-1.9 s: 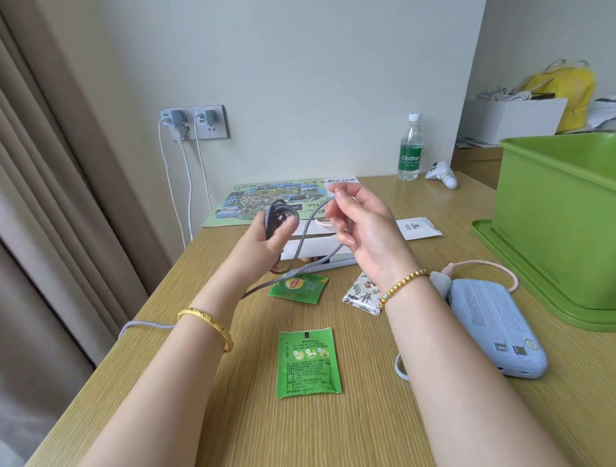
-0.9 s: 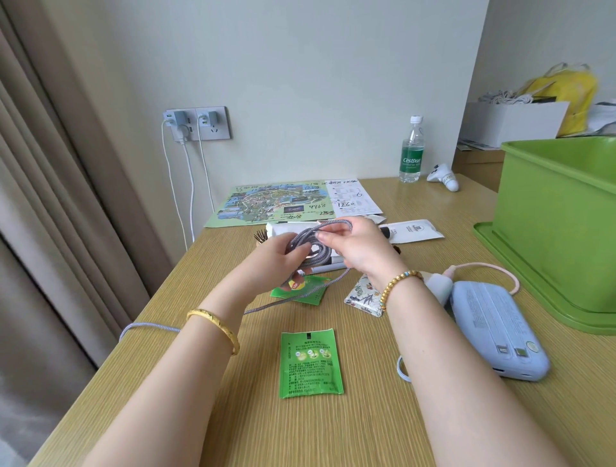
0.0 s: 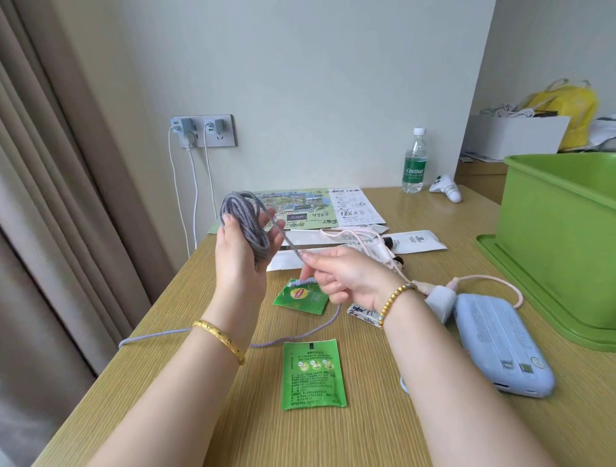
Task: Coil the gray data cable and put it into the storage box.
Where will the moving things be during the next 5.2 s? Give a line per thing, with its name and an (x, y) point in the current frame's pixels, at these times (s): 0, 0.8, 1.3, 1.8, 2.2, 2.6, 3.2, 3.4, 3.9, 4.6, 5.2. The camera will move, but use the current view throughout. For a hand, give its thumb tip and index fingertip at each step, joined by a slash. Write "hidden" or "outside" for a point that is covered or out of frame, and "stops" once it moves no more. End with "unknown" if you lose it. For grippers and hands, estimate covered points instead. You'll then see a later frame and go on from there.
gray braided data cable: (246, 220) (215, 219) (284, 229) (318, 251) (309, 246) (309, 248) (240, 221) (247, 221) (241, 224) (296, 244) (311, 247)
left hand: (228, 211)/(250, 208) (200, 213)/(212, 218) (288, 221)/(286, 234) (323, 272)/(328, 241) (305, 243)/(311, 259) (301, 243)/(307, 258) (227, 214)/(252, 216) (234, 213)/(255, 216) (227, 214)/(239, 217) (319, 247)/(309, 241) (318, 266)/(315, 260)
right hand: (298, 253)/(303, 277) (301, 247)/(317, 262) (351, 203)/(338, 219) (347, 203)/(327, 205) (312, 237)/(320, 230) (331, 216)/(337, 226) (307, 251)/(308, 270) (295, 270)/(300, 293) (297, 264)/(302, 283) (347, 202)/(328, 209) (321, 232)/(324, 224)

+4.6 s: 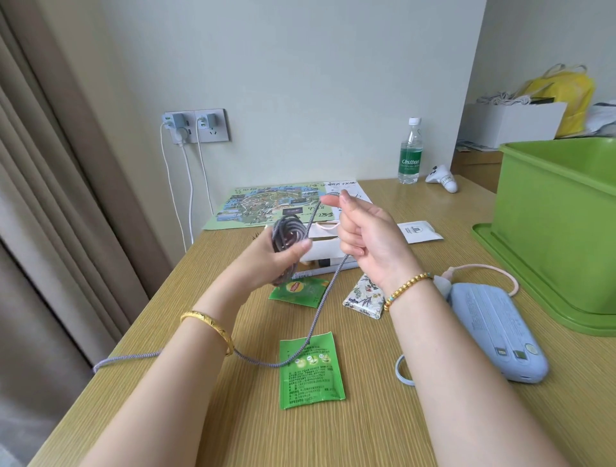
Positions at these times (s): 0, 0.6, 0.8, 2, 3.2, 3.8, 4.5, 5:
gray braided data cable: (290, 237) (305, 240) (304, 242) (270, 218) (307, 247) (308, 239) (266, 221) (247, 220)
left hand: (313, 240)/(303, 234) (312, 259)/(309, 253) (313, 260)/(311, 256) (259, 208)/(284, 209) (311, 232)/(313, 239) (303, 224)/(306, 246) (249, 208)/(275, 211) (231, 206)/(245, 211)
right hand: (339, 194)/(321, 201) (315, 225)/(318, 217) (309, 232)/(313, 221) (295, 240)/(295, 276) (328, 205)/(311, 223) (338, 206)/(340, 219) (292, 249)/(296, 279) (299, 255)/(298, 272)

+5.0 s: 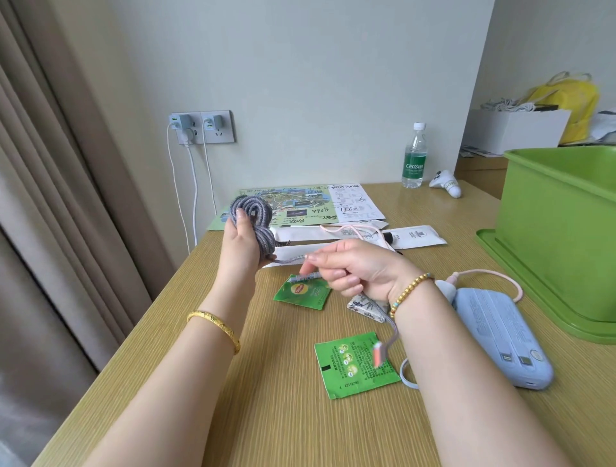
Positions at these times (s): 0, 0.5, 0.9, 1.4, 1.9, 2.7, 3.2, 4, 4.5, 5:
gray braided data cable: (254, 221) (296, 241) (309, 251) (314, 275) (257, 221) (318, 260) (338, 257) (308, 227) (317, 229) (301, 222)
left hand: (238, 207)/(251, 212) (297, 226)/(298, 238) (324, 253)/(324, 250) (319, 278)/(315, 286) (254, 218)/(257, 224) (314, 280)/(319, 239) (336, 259)/(340, 254) (307, 223)/(316, 219) (319, 225)/(329, 211) (298, 217)/(308, 206)
right hand: (305, 257)/(304, 274) (330, 228)/(318, 220) (329, 219)/(317, 213) (328, 212)/(324, 214) (309, 261)/(289, 241) (319, 216)/(303, 219) (347, 200)/(348, 204) (326, 214)/(318, 216) (330, 222)/(330, 226) (340, 222)/(336, 223)

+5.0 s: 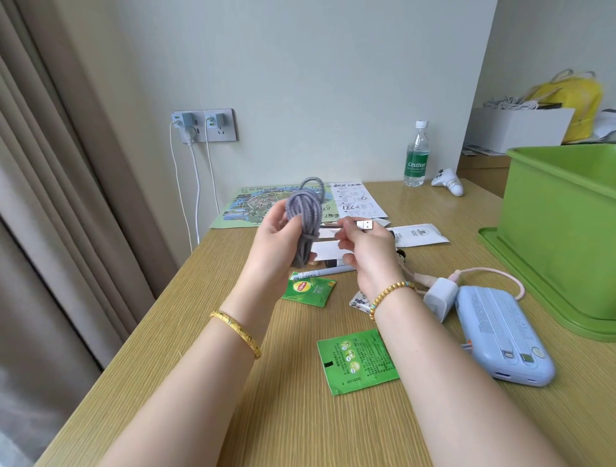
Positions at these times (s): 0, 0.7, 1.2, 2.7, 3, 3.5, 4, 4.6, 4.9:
gray braided data cable: (304, 220) (264, 221) (290, 227) (316, 239) (326, 235) (325, 233) (314, 229) (321, 225) (318, 226)
left hand: (301, 215)/(311, 203) (259, 219)/(264, 226) (295, 230)/(297, 225) (327, 241)/(319, 226) (334, 249)/(325, 230) (326, 242)/(327, 232) (312, 233)/(310, 228) (320, 237)/(319, 224) (321, 238)/(322, 224)
right hand: (342, 220)/(338, 221) (285, 238)/(273, 232) (293, 229)/(293, 236) (323, 231)/(328, 230) (328, 229)/(330, 230) (320, 230)/(329, 212) (313, 226)/(323, 204) (323, 219)/(323, 214) (322, 219)/(323, 210)

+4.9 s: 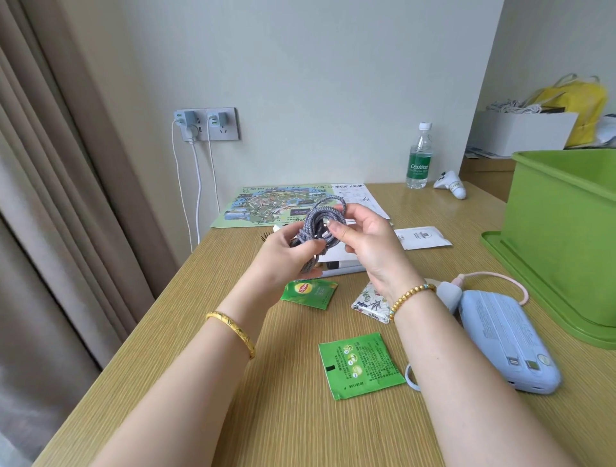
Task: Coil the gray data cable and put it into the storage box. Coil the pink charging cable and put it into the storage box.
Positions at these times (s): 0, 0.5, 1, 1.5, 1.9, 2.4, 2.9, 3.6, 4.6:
gray braided data cable: (321, 227) (310, 215) (403, 154) (612, 182) hidden hidden hidden hidden hidden
green tea packet with printed instructions: (360, 366) (360, 366) (360, 366) (360, 366) (360, 366) (360, 366) (359, 367) (349, 340) hidden
green tea packet with Lipton logo: (309, 293) (309, 293) (309, 293) (309, 293) (309, 293) (309, 293) (320, 290) (311, 238) hidden
left hand: (324, 240)/(325, 226) (299, 223)/(302, 218) (390, 196)/(384, 172) (447, 248)/(446, 238) (392, 249)/(397, 242) (319, 271)/(307, 254) (329, 311)/(330, 281) (300, 237)/(305, 253) outside
right hand: (326, 220)/(327, 212) (300, 241)/(303, 213) (404, 167)/(421, 161) outside (538, 157)/(509, 156) (364, 269)/(352, 270) (344, 364)/(335, 331) (332, 340)/(340, 322) outside

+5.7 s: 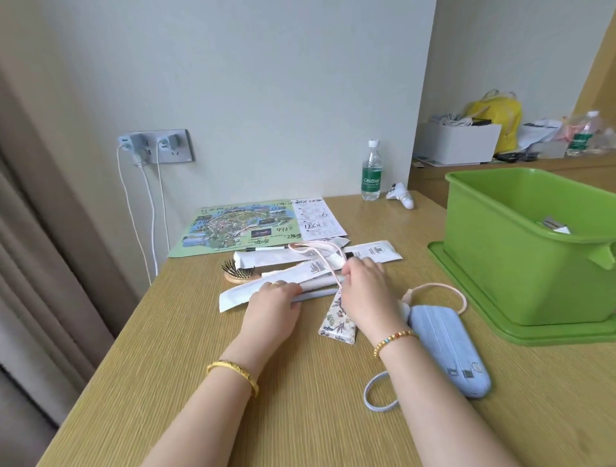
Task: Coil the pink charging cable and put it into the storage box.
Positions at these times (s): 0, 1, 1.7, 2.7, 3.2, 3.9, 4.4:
light blue pen: (314, 295) (295, 298) (259, 276) (573, 206) hidden hidden hidden
floral hand cream tube: (341, 315) (312, 308) (304, 313) (564, 201) (557, 224) stops
pink charging cable with white charger: (406, 300) (406, 300) (406, 300) (406, 300) (406, 300) (349, 294) (296, 260)
left hand: (296, 300)/(299, 289) (288, 301)/(286, 300) (263, 279)/(269, 268) (559, 156)/(530, 166) (395, 247)/(396, 236) (363, 294)/(358, 299) (306, 262)/(307, 256)
right hand: (352, 274)/(343, 268) (347, 280)/(335, 270) (310, 311)/(303, 304) (585, 156)/(564, 161) (441, 217)/(421, 211) (397, 284)/(385, 275) (346, 257)/(334, 227)

